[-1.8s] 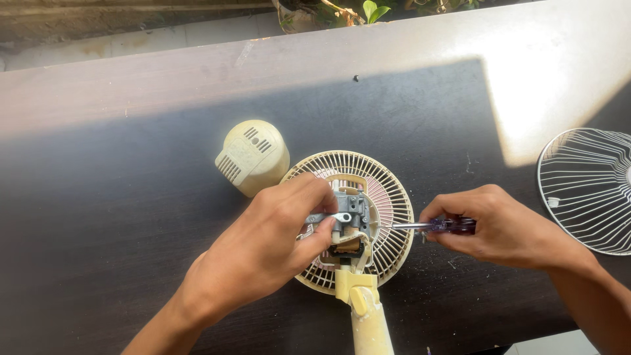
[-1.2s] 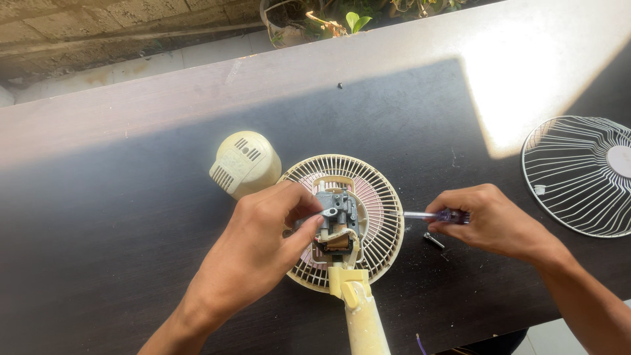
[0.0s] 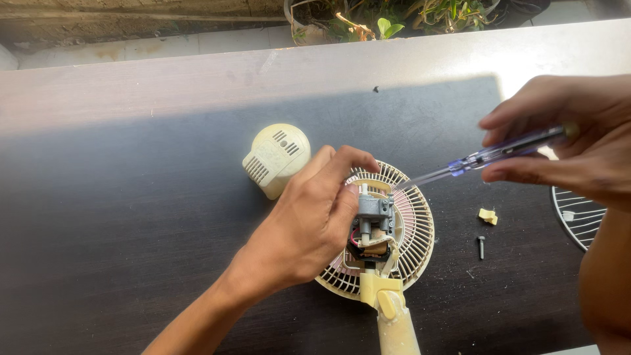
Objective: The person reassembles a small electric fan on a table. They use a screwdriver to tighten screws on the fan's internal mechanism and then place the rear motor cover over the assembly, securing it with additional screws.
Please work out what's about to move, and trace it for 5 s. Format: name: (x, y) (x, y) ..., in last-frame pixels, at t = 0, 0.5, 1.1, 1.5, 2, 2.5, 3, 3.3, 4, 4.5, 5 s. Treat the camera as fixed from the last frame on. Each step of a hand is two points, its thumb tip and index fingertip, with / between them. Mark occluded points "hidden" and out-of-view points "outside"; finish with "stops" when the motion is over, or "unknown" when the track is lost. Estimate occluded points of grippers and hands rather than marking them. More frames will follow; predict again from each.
purple-handled screwdriver: (475, 161) (443, 143) (430, 152) (425, 157) (426, 163) (433, 158) (419, 163) (424, 164) (423, 168) (430, 155) (427, 154)
gray fan gearbox with link arm: (370, 207) (381, 209) stops
left hand: (350, 185)/(367, 177) (377, 206)/(386, 189) (372, 208)/(387, 189) (371, 208)/(389, 190) (375, 209)/(383, 193) (372, 205)/(385, 190) (373, 206)/(381, 192) (369, 204)/(380, 192) (374, 199)/(380, 193) (376, 202)/(380, 192) (379, 204)/(383, 192)
right hand: (486, 163)/(477, 125) (435, 154)/(469, 80) (428, 172)/(464, 95) (427, 181)/(459, 112) (426, 177)/(441, 123) (429, 179)/(438, 129) (437, 168)/(425, 132) (433, 174)/(435, 137) (440, 182)/(414, 138) (443, 168)/(440, 111) (448, 160)/(440, 114)

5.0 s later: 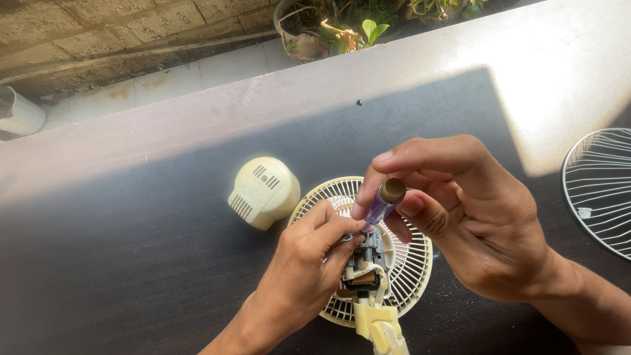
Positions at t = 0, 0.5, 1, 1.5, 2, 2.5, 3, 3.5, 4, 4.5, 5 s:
purple-handled screwdriver: (382, 205) (405, 205) (412, 225) (411, 236) (411, 207) (404, 214) (439, 192) (519, 188) (558, 185) (543, 194) (534, 180)
gray fan gearbox with link arm: (364, 243) (364, 245) (362, 240) (358, 232) (358, 236) (358, 237) (361, 239) (367, 239) (362, 236) (343, 241) (352, 240)
left hand: (360, 241)/(364, 228) (364, 239)/(358, 225) (361, 247)/(363, 240) (365, 249)/(362, 247) (331, 239)/(334, 235) (355, 260)/(359, 238) (355, 257)/(358, 240) (353, 251)/(355, 237) (340, 245)/(348, 232) (324, 247)/(327, 231) (335, 256)/(340, 240)
right hand: (406, 209)/(389, 162) (430, 234)/(406, 174) (382, 251)/(371, 224) (364, 266)/(365, 254) (383, 225)/(379, 214) (387, 230)/(376, 217) (408, 209)/(400, 191) (474, 199)/(472, 182) (554, 201)/(555, 190) (543, 202)/(547, 208) (526, 187)/(530, 173)

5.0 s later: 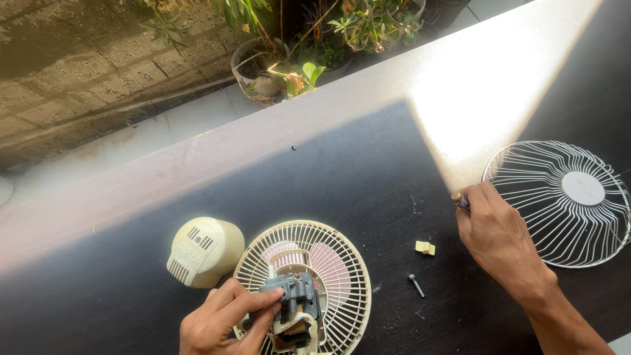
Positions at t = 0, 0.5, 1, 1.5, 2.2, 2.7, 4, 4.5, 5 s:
purple-handled screwdriver: (462, 202) (408, 252) (322, 277) (305, 285) (302, 286) (303, 287) (295, 294) (301, 270) (303, 272)
gray fan gearbox with link arm: (290, 289) (287, 287) (277, 293) (269, 289) (274, 287) (275, 289) (262, 302) stops
left hand: (274, 308)/(276, 292) (278, 303)/(281, 287) (277, 308)/(278, 295) (275, 309)/(277, 294) (279, 310)/(278, 296) (278, 309)/(275, 296) (271, 308)/(273, 294) (269, 307)/(268, 293) (266, 305)/(263, 287)
right hand: (457, 210)/(459, 196) (374, 259)/(367, 248) (291, 293)/(287, 280) (296, 303)/(280, 289) (296, 305)/(279, 291) (297, 303)/(282, 291) (290, 306)/(278, 288) (283, 290)/(285, 282) (288, 293)/(284, 281)

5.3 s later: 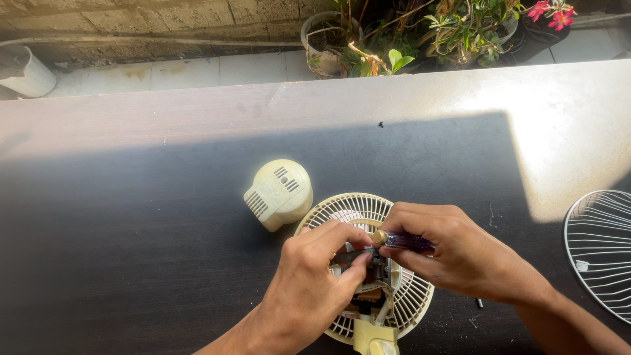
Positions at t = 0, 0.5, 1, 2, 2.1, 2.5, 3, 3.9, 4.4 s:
purple-handled screwdriver: (407, 242) (406, 245) (444, 209) (442, 231) (439, 231) (418, 224) (425, 230) (425, 238) (413, 240)
gray fan gearbox with link arm: (367, 257) (366, 258) (374, 256) (379, 256) (380, 256) stops
right hand: (386, 257)/(380, 245) (383, 262)/(379, 248) (441, 225)/(425, 190) (441, 240)/(446, 199) (438, 243)/(445, 197) (417, 247)/(413, 196) (416, 250)/(422, 199) (416, 257)/(417, 213) (410, 266)/(424, 212)

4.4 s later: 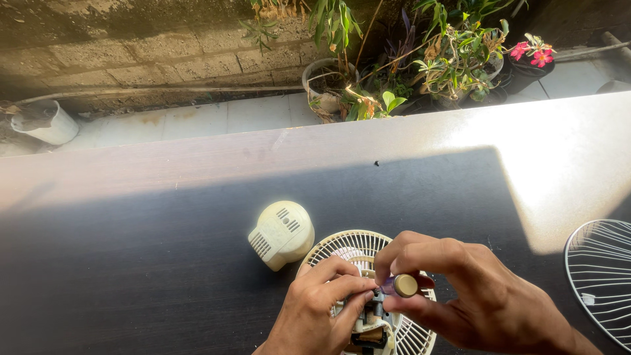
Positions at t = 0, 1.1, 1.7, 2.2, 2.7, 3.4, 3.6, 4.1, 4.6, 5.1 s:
purple-handled screwdriver: (393, 286) (399, 287) (408, 301) (420, 304) (412, 282) (412, 300) (404, 298) (414, 294) (402, 294) (411, 286)
left hand: (367, 299)/(372, 288) (369, 297)/(372, 288) (367, 297)/(374, 287) (368, 297)/(373, 287) (367, 296)/(374, 288) (368, 295)/(372, 287) (369, 298)/(373, 289) (364, 293)/(372, 290) (359, 288)/(371, 288) (353, 286)/(373, 291)
right hand: (393, 311)/(401, 260) (377, 310)/(397, 262) (403, 330)/(411, 289) (412, 338)/(406, 298) (400, 301)/(414, 267) (411, 312)/(401, 290) (392, 317)/(408, 280) (406, 311)/(395, 290) (387, 316)/(405, 281) (401, 311)/(389, 286)

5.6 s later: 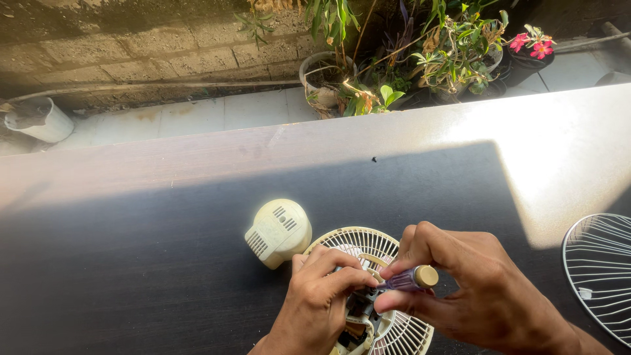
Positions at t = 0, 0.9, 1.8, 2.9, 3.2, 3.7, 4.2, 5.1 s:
purple-handled screwdriver: (402, 281) (411, 285) (406, 278) (398, 279) (399, 281) (402, 294) (402, 301) (411, 281)
left hand: (356, 281)/(371, 284) (367, 288)/(375, 280) (369, 288)/(374, 278) (376, 290)/(378, 278) (374, 290)/(378, 278) (371, 289)/(373, 280) (369, 289)/(372, 283) (353, 293)/(372, 282)
right hand: (380, 310)/(388, 267) (404, 305)/(392, 278) (385, 303)/(388, 270) (404, 289)/(389, 270) (393, 305)/(394, 267) (415, 327)/(393, 295) (397, 309)/(399, 287) (397, 297)/(387, 277)

